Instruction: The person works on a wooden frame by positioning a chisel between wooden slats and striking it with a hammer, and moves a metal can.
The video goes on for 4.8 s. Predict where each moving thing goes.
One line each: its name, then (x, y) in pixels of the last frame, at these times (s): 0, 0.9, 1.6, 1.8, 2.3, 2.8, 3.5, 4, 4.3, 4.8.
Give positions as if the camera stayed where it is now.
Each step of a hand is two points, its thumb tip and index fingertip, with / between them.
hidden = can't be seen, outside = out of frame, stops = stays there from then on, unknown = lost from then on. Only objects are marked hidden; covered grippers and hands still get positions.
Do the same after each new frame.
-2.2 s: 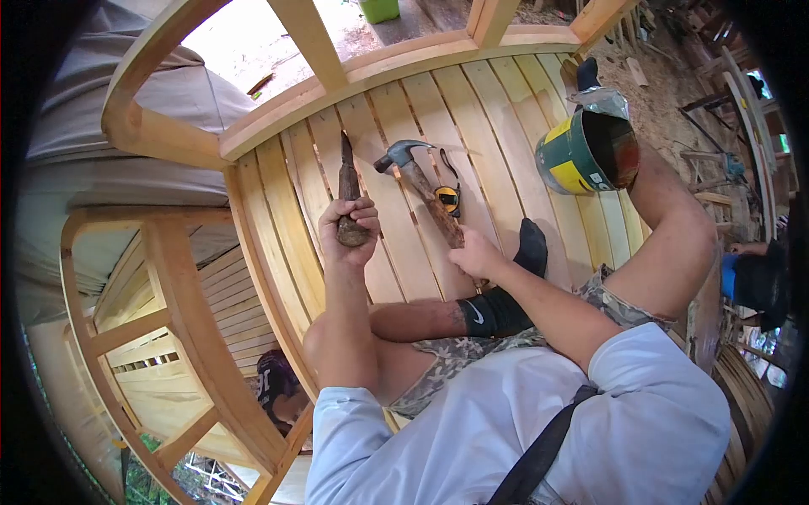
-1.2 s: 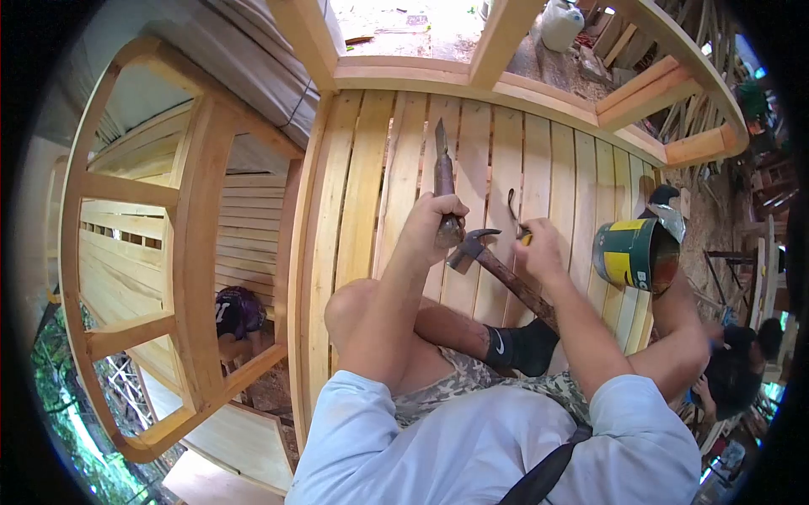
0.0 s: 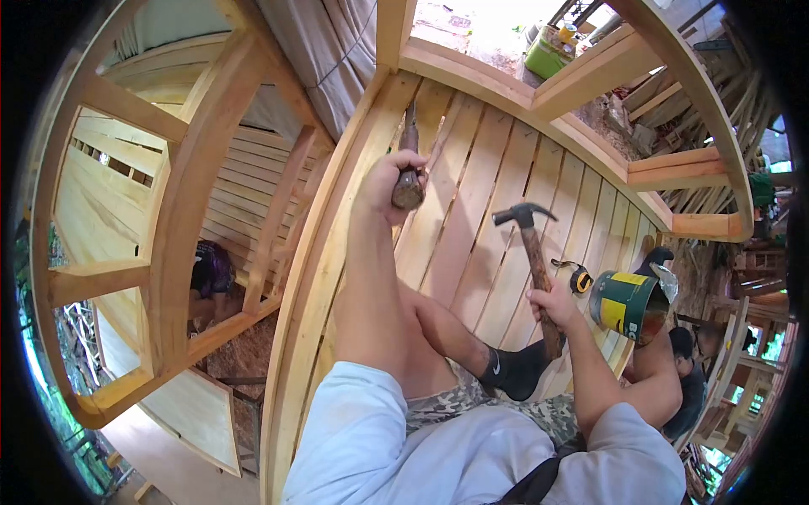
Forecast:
wood-handled chisel: (410, 148) (389, 148) (390, 148) (389, 147) (418, 131) (424, 136) (425, 135) (426, 138) (426, 139) (419, 142)
claw hammer: (536, 263) (429, 75) (425, 74) (433, 61) (519, 253) (510, 263) (471, 131) (470, 135) (478, 125) (479, 156)
left hand: (421, 157)/(417, 162) (393, 172)/(390, 174) (392, 173)/(390, 175) (391, 167)/(390, 170) (422, 137)/(430, 148) (434, 145)/(434, 151) (438, 149)/(438, 153) (436, 148)/(437, 153) (437, 146)/(436, 150) (424, 148)/(427, 154)
right hand: (526, 293)/(530, 291) (445, 74)/(431, 55) (440, 68)/(429, 51) (465, 81)/(457, 66) (513, 275)/(517, 281) (503, 286)/(507, 287) (478, 159)/(484, 173) (478, 164)/(481, 174) (481, 164)/(482, 172) (483, 186)/(487, 205)

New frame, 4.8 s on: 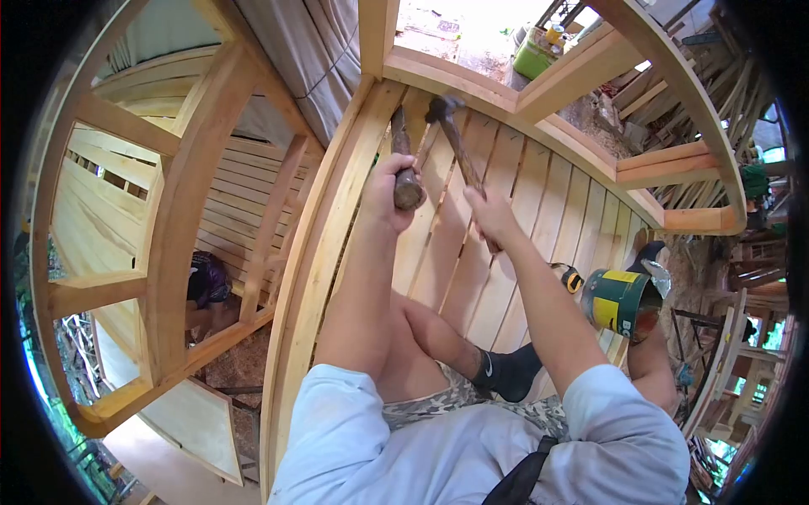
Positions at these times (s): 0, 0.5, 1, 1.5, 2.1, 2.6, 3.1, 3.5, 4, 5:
wood-handled chisel: (402, 150) (429, 160) (434, 162) (423, 161) (441, 165) (441, 166) (440, 165) (428, 159) (421, 153) (418, 161)
claw hammer: (464, 162) (496, 260) (497, 261) (497, 262) (499, 241) (496, 130) (503, 156) (501, 184) (439, 84) (461, 85)
left hand: (407, 156)/(411, 162) (438, 172)/(442, 175) (435, 171)/(441, 179) (415, 160)/(426, 167) (453, 174)/(448, 178) (454, 176)/(452, 181) (456, 177)/(452, 182) (432, 163)/(430, 170) (416, 151)/(424, 161) (426, 179)/(417, 181)
right hand: (468, 191)/(473, 209) (492, 299)/(500, 298) (495, 298)/(502, 300) (493, 299)/(502, 301) (492, 280)/(498, 287) (500, 174)/(499, 186) (504, 193)/(500, 208) (505, 215)/(509, 233) (468, 93)/(463, 74) (486, 89)/(488, 77)

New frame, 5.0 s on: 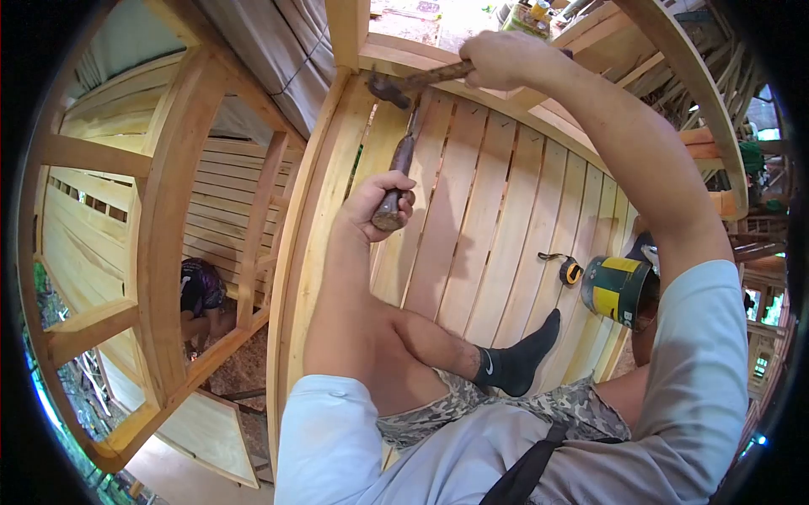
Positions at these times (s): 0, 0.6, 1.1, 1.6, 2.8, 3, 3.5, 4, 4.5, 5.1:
wood-handled chisel: (401, 162) (396, 164) (401, 166) (401, 166) (401, 166) (401, 167) (339, 162) (358, 161) stops
claw hammer: (445, 73) (412, 53) (447, 82) (510, 113) (485, 145) (483, 153) (492, 205) (484, 186) (403, 71) (410, 91)
left hand: (411, 182)/(402, 184) (400, 185)/(397, 185) (406, 192)/(401, 191) (406, 189)/(401, 191) (407, 190)/(400, 192) (406, 190)/(401, 192) (342, 177)/(344, 183) (363, 176)/(361, 177) (367, 176)/(362, 179) (367, 186)/(363, 190)
right hand: (473, 77)/(474, 62) (445, 67)/(448, 52) (481, 91)/(494, 89) (507, 169)/(507, 170) (493, 168)/(495, 169) (484, 191)/(487, 199) (486, 235)/(492, 245) (479, 212)/(482, 223) (425, 98)/(439, 91) (436, 111)/(451, 97)

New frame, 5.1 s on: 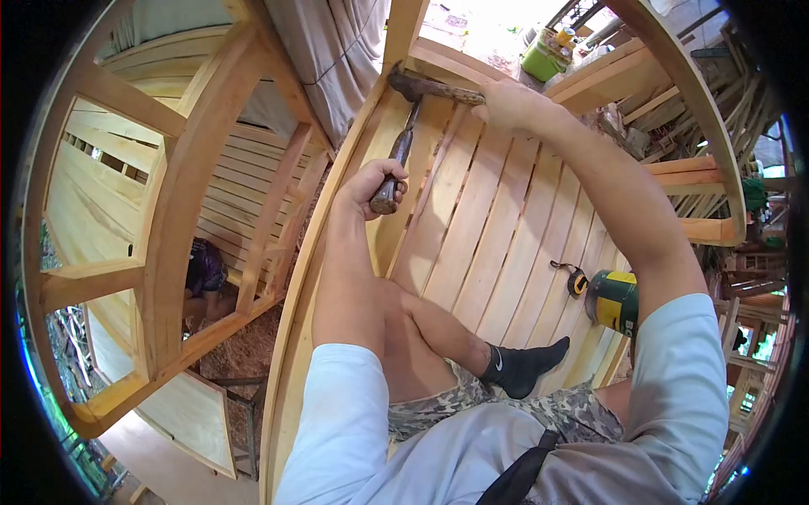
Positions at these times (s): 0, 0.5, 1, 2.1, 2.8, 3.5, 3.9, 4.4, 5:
wood-handled chisel: (399, 151) (401, 151) (403, 150) (514, 204) (506, 214) (536, 243) (532, 240) (534, 234) (533, 233)
claw hammer: (454, 93) (465, 60) (496, 193) (517, 282) (527, 296) (560, 291) (552, 288) (554, 286) (563, 259)
left hand: (404, 174)/(400, 178) (406, 175)/(399, 178) (406, 170)/(400, 175) (509, 237)/(503, 232) (503, 245)/(493, 236) (531, 275)/(523, 265) (530, 267)/(524, 264) (536, 253)/(529, 254) (533, 248)/(527, 248)
right hand: (476, 115)/(489, 105) (480, 103)/(495, 98) (493, 212)/(493, 221) (516, 303)/(510, 308) (518, 317)/(518, 323) (546, 308)/(543, 312) (534, 305)/(529, 310) (533, 306)/(530, 313) (548, 294)/(549, 289)

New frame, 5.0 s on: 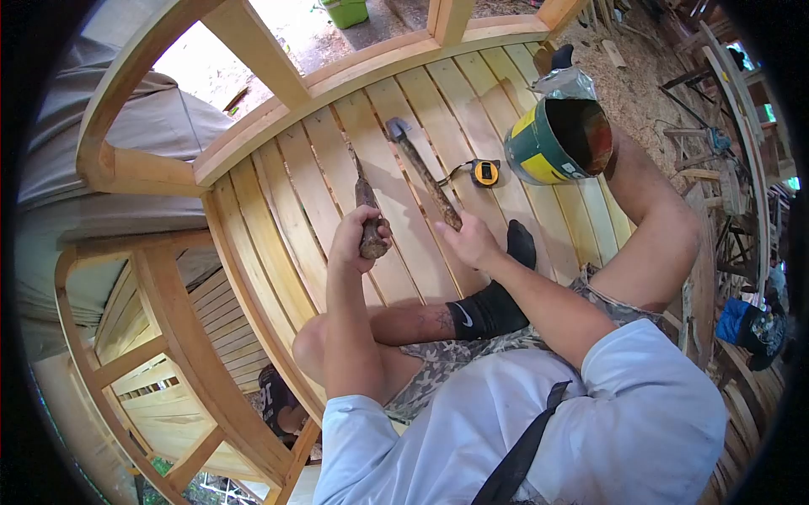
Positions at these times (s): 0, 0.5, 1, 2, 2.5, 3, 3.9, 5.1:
wood-handled chisel: (365, 198) (365, 199) (363, 200) (360, 200) (354, 202) (315, 215) (324, 217) (322, 217)
claw hammer: (429, 179) (431, 189) (406, 134) (384, 132) (387, 128) (415, 145) (417, 155) (422, 153)
left hand: (376, 210)/(376, 212) (374, 211)/(371, 212) (373, 211)/(373, 213) (376, 212)/(375, 215) (360, 212)/(364, 212) (327, 232)/(330, 226) (341, 225)/(340, 229) (338, 234)/(339, 238)
right hand: (440, 224)/(448, 212) (442, 241)/(449, 231) (428, 181)/(441, 191) (409, 158)/(418, 168) (413, 159)/(426, 168) (435, 176)/(447, 190) (440, 183)/(448, 202) (440, 182)/(449, 201)

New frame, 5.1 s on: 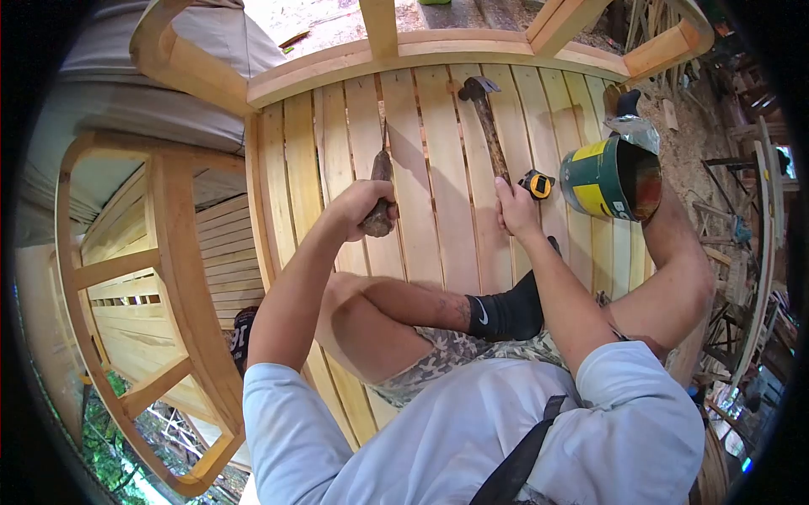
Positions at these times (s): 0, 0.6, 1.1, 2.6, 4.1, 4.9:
right hand: (498, 179)/(500, 199) (495, 186)/(497, 197) (370, 164)/(371, 174) (363, 168)/(369, 177) (366, 163)/(371, 170) (490, 200)/(503, 190)

